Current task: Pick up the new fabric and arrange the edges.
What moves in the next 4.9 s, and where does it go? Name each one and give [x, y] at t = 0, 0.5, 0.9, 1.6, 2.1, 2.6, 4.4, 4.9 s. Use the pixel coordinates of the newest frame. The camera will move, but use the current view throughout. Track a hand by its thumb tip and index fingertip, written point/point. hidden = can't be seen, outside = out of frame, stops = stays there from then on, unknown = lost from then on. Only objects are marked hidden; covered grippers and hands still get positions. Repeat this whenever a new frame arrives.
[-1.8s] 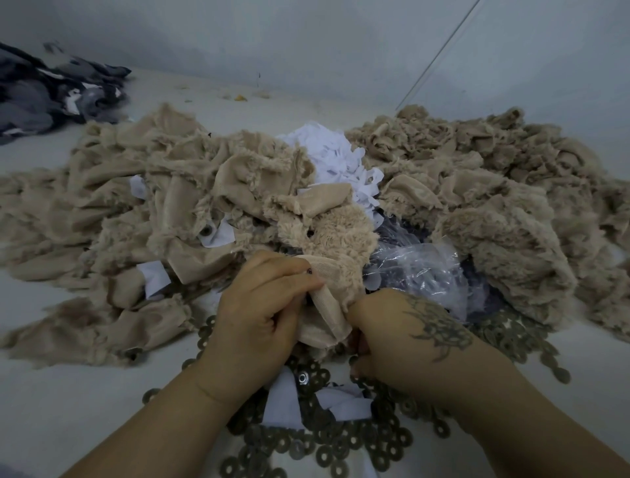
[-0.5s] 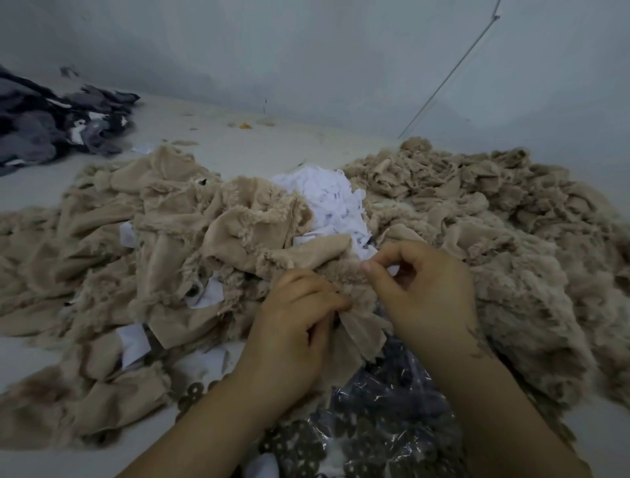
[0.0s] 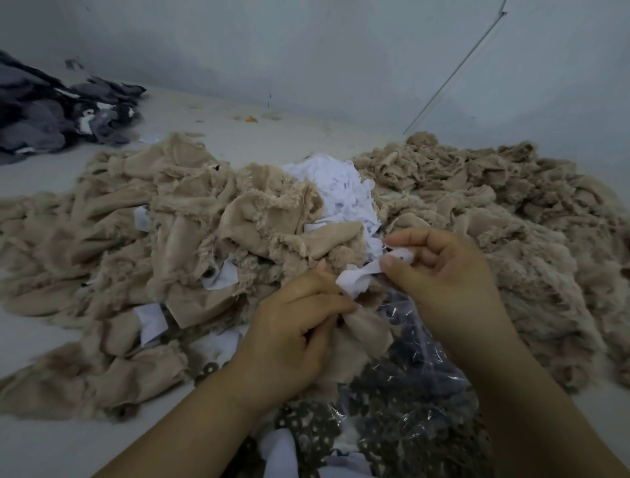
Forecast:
beige plush fabric piece: [352, 335] [355, 343] [353, 346] [345, 374] [334, 368] [324, 379] [312, 384] [314, 388]
white fabric strip: [372, 269] [389, 261] [379, 270] [360, 275] [343, 297] [341, 326] [315, 316] [330, 333]
left hand: [331, 300]/[350, 298] [329, 314]/[349, 312] [328, 316]/[349, 315] [329, 326]/[352, 324] [322, 312]/[348, 308] [333, 303]/[349, 299] [331, 301]/[347, 288] unknown
right hand: [380, 257]/[385, 243] [419, 233]/[427, 222] [386, 244]/[384, 252] [377, 247]/[360, 260] [367, 271]/[330, 252] [347, 322]/[341, 285] [324, 318]/[304, 305] [329, 295]/[319, 312]

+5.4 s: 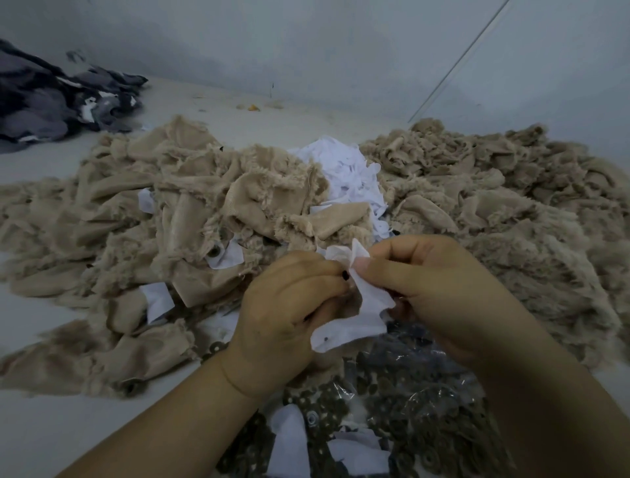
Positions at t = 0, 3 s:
beige plush fabric piece: [325, 367] [353, 323]
white fabric strip: [366, 307] [382, 308]
right hand: [350, 260]/[354, 281] [358, 268]/[340, 278]

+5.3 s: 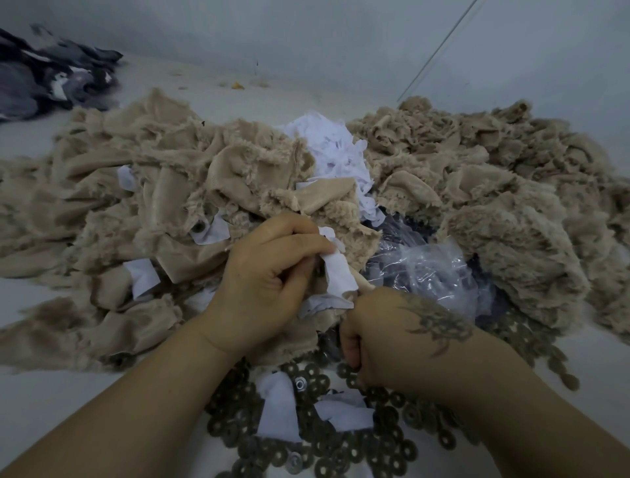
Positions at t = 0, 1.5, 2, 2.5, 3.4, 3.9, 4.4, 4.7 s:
beige plush fabric piece: hidden [321, 312] [324, 336] [317, 329] [318, 324] [312, 308] [335, 292] [337, 284]
white fabric strip: hidden [342, 276] [346, 283] [323, 270] [326, 262] [321, 258] [341, 245] [349, 235]
small dark washer: hidden hidden [339, 249] hidden hidden [313, 244] hidden hidden

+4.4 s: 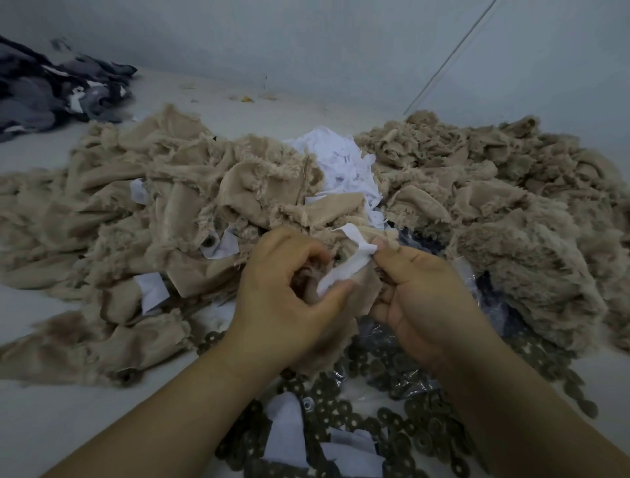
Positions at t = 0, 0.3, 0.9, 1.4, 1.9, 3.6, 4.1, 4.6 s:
beige plush fabric piece: [345, 310] [346, 302] [336, 297] [341, 311] [338, 315] [312, 298] [317, 304] [320, 303]
white fabric strip: [350, 262] [359, 252] [323, 227] [334, 239] [342, 250] [315, 256] [328, 267] [330, 267]
left hand: [354, 275]/[330, 267] [340, 268]/[339, 263] [310, 239]/[317, 241] [323, 250]/[328, 244] [326, 252]/[341, 259] [295, 256]/[297, 269] [309, 269]/[312, 277] [311, 272]/[313, 277]
right hand: [375, 242]/[350, 257] [387, 230]/[354, 244] [359, 255]/[350, 270] [340, 269]/[318, 272] [337, 260]/[320, 257] unknown

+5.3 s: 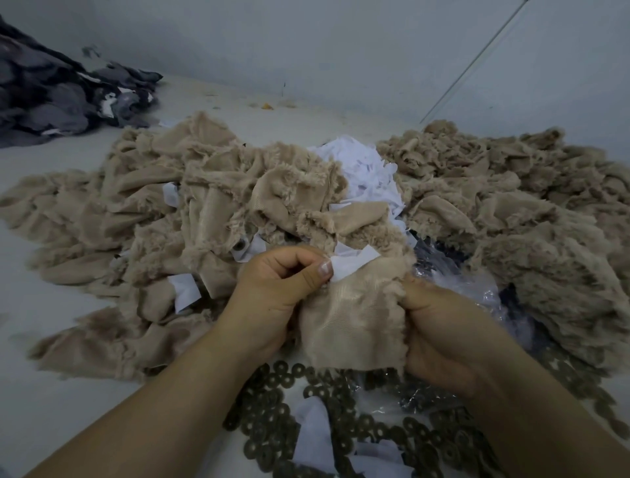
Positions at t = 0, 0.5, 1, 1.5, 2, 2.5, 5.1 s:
beige plush fabric piece: [354, 310] [360, 317] [351, 328] [352, 329] [363, 329] [370, 332] [357, 295]
white fabric strip: [351, 261] [360, 269] [360, 266] [369, 271] [371, 272] [371, 269] [345, 262]
left hand: [331, 265]/[333, 273] [348, 284]/[347, 288] [346, 289]/[340, 289] [350, 288]/[344, 293] [347, 286]/[360, 277] [362, 294]/[372, 285] [323, 270]/[331, 265]
right hand: [360, 288]/[335, 271] [355, 304]/[352, 295] [341, 276]/[380, 324] [354, 286]/[355, 282] [355, 292]/[359, 279] [359, 296]/[353, 283] [355, 350]/[359, 359]

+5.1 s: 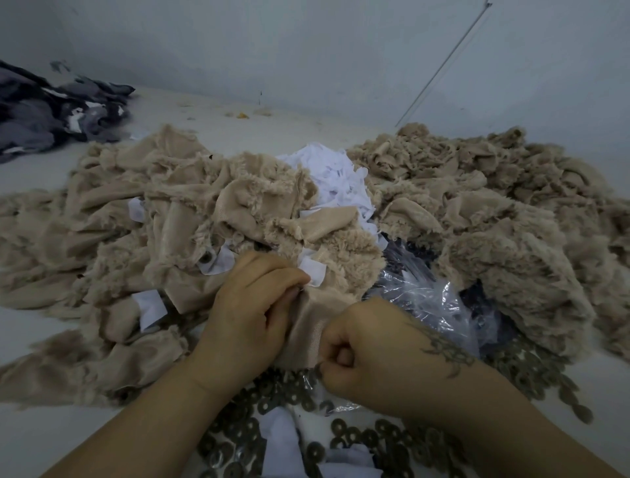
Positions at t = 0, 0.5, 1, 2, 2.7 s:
beige plush fabric piece: [325, 301] [328, 298] [331, 295] [339, 338] [327, 336]
small dark washer: hidden hidden hidden [334, 276] [314, 283]

